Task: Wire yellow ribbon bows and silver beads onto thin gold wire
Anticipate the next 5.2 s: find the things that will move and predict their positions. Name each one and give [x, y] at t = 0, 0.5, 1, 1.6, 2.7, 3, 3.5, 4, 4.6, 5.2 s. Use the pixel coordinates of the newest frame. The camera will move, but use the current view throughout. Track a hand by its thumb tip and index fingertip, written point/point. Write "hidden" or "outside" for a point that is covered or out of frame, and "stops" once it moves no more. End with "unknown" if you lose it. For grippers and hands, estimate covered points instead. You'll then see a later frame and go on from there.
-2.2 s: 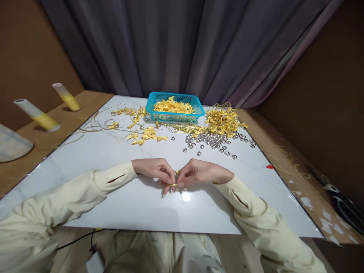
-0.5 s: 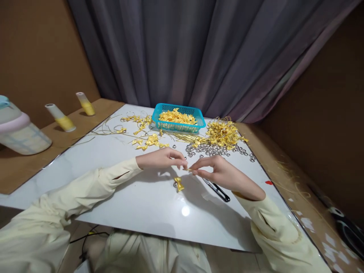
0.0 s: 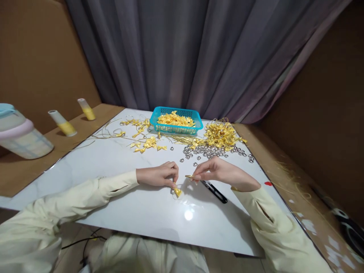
yellow ribbon bow: [177, 192] [186, 175] [185, 176] [187, 172] [190, 174] [192, 175] [192, 176] [190, 177] [190, 176] [185, 169]
thin gold wire: [189, 177] [184, 179] [184, 179] hidden [189, 183] [191, 184] [194, 188] [193, 187] [193, 187] [189, 181]
left hand: [177, 186]/[175, 184] [183, 172]/[182, 175] [182, 171]/[182, 173] [187, 176]/[187, 174] [188, 177]/[187, 175] [190, 177]/[188, 176] [190, 179]/[187, 173] [188, 170]/[184, 179] [189, 177]/[185, 186] [184, 171]/[181, 177]
right hand: [195, 178]/[194, 183] [189, 180]/[187, 184] [193, 176]/[187, 180] [193, 175]/[186, 177] [193, 176]/[195, 174] [192, 178]/[194, 184] [193, 178]/[195, 186] [194, 177]/[194, 183] [193, 178]/[194, 185] [186, 173]/[186, 174]

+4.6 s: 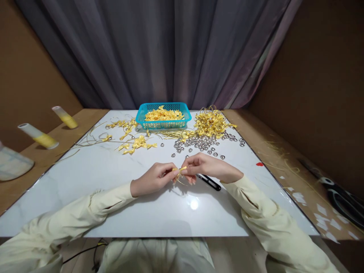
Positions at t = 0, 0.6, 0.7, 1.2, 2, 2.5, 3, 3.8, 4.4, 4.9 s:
yellow ribbon bow: [179, 171] [175, 164] [175, 164] [174, 163] [173, 161] [173, 161] [172, 159] [173, 159] [169, 155] [169, 155]
thin gold wire: [183, 181] [180, 176] [179, 175] [177, 172] [176, 170] [176, 169] [178, 165] [174, 168] [175, 160] [175, 161]
left hand: [179, 171]/[176, 181] [174, 166]/[172, 173] [173, 166]/[173, 173] [173, 167]/[174, 172] [172, 165]/[171, 173] [172, 164]/[172, 173] [173, 160]/[172, 169] [171, 161]/[171, 169] [167, 156]/[168, 164] [168, 157]/[168, 165]
right hand: [180, 172]/[184, 178] [176, 167]/[177, 169] [175, 169]/[176, 170] [175, 167]/[177, 168] [177, 166]/[177, 168] [179, 168]/[178, 170] [199, 154]/[203, 160] [176, 172]/[179, 169] [201, 164]/[194, 159] [204, 165]/[198, 163]

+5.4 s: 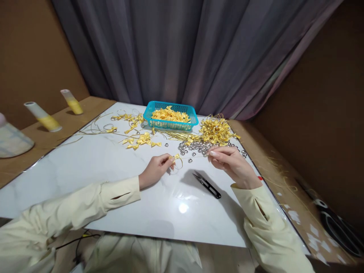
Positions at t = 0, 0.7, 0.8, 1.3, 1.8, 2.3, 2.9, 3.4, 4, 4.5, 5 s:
yellow ribbon bow: [176, 158] [182, 169] [182, 170] [183, 173] [183, 177] [183, 179] [183, 174] [181, 169] [180, 162] stops
thin gold wire: [181, 164] [180, 180] [180, 180] [181, 183] [180, 186] [180, 187] [180, 183] [181, 177] [182, 171] stops
left hand: [175, 159]/[173, 167] [181, 170]/[178, 177] [181, 171]/[177, 178] [181, 173]/[177, 181] [181, 177]/[177, 184] [180, 179]/[176, 185] [180, 175]/[176, 182] [179, 173]/[176, 179] [176, 166]/[175, 172] stops
right hand: [210, 154]/[210, 160] [196, 165]/[193, 169] [197, 165]/[191, 169] [194, 167]/[189, 171] [187, 166]/[186, 171] [186, 168]/[185, 173] [182, 167]/[185, 172] [182, 166]/[183, 171] [185, 163]/[184, 167] [181, 168]/[176, 172] [186, 175]/[182, 180]

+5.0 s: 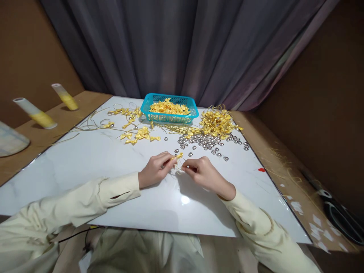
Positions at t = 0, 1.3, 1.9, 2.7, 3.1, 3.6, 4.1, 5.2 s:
right hand: [186, 169]/[182, 174] [201, 172]/[201, 178] [206, 179]/[206, 187] [210, 190]/[214, 198] [213, 190]/[217, 196] [204, 175]/[201, 184] [192, 178]/[189, 169] [180, 170]/[180, 175]

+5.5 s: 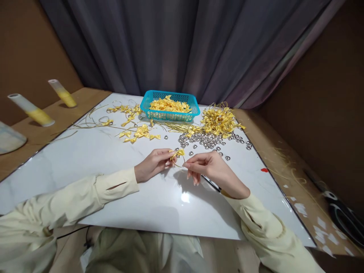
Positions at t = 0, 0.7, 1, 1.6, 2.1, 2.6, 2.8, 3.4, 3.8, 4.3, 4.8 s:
yellow ribbon bow: [179, 153] [178, 151] [176, 150] [180, 155] [180, 154] [180, 155] [181, 156] [180, 155] [181, 157] [180, 164] [181, 165]
thin gold wire: [181, 163] [184, 157] [183, 153] [183, 169] [183, 170] [183, 169] [183, 170] [184, 169] [186, 164] [182, 170] [184, 174]
left hand: [176, 153]/[174, 161] [176, 150]/[175, 158] [176, 149]/[177, 158] [178, 154]/[176, 161] [179, 155]/[176, 162] [180, 156]/[176, 162] [180, 157]/[176, 163] [179, 156]/[176, 162] [180, 157]/[176, 165] [181, 161]/[178, 170] [182, 162]/[178, 172]
right hand: [184, 165]/[186, 170] [182, 169]/[179, 173] [171, 178]/[168, 181] [186, 162]/[185, 167] [187, 162]/[186, 167] [187, 161]/[186, 167] [187, 162]/[186, 167] [187, 161]/[187, 168] [192, 160]/[193, 166] [186, 164]/[184, 167] [186, 164]/[183, 167]

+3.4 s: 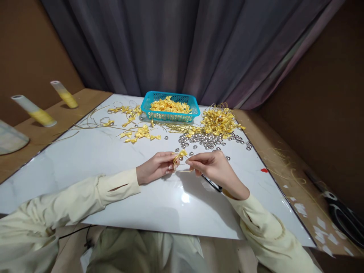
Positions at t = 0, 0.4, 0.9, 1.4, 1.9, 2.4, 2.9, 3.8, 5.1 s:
yellow ribbon bow: [180, 155] [181, 157] [180, 164] [181, 165] [181, 159] [180, 154] stops
thin gold wire: [184, 169] [186, 164] [182, 170] [184, 174] [184, 172] [184, 162] [185, 162] [183, 165] [182, 166]
left hand: [179, 156]/[176, 162] [180, 157]/[177, 165] [181, 161]/[178, 170] [182, 162]/[178, 172] [179, 157]/[177, 166] [177, 153]/[177, 162] stops
right hand: [187, 161]/[187, 168] [192, 160]/[193, 166] [186, 164]/[184, 167] [186, 164]/[184, 167] [188, 166]/[189, 174] [190, 157]/[187, 160] [187, 163]/[188, 167] stops

